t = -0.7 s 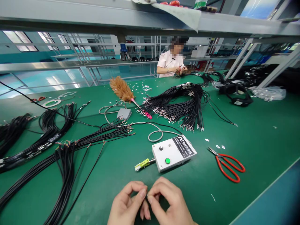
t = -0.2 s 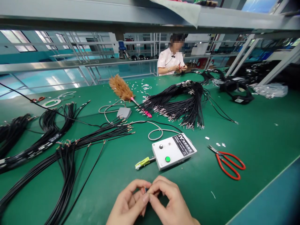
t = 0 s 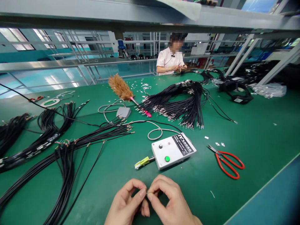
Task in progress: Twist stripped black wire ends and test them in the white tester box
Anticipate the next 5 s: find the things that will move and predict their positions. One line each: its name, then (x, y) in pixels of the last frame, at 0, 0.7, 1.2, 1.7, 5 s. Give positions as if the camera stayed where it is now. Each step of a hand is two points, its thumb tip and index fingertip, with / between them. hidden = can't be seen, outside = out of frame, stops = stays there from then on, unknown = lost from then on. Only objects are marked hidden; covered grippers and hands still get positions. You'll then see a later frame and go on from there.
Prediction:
black wire with stripped end: (145, 194) (140, 197) (122, 182) (125, 173) (92, 177)
left hand: (148, 188)/(145, 193) (143, 193)/(142, 203) (131, 170)/(127, 178) (134, 163)/(132, 169) unknown
right hand: (151, 193)/(151, 200) (142, 192)/(148, 200) (148, 163)/(144, 161) (146, 159)/(148, 164) unknown

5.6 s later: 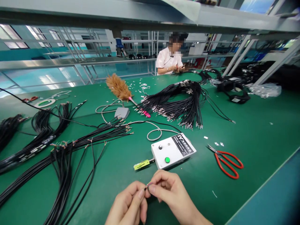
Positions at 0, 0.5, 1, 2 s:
black wire with stripped end: (144, 191) (149, 199) (144, 198) (125, 179)
right hand: (146, 189)/(150, 191) (149, 196)/(153, 200) (152, 194)/(152, 201) (146, 165)/(144, 163)

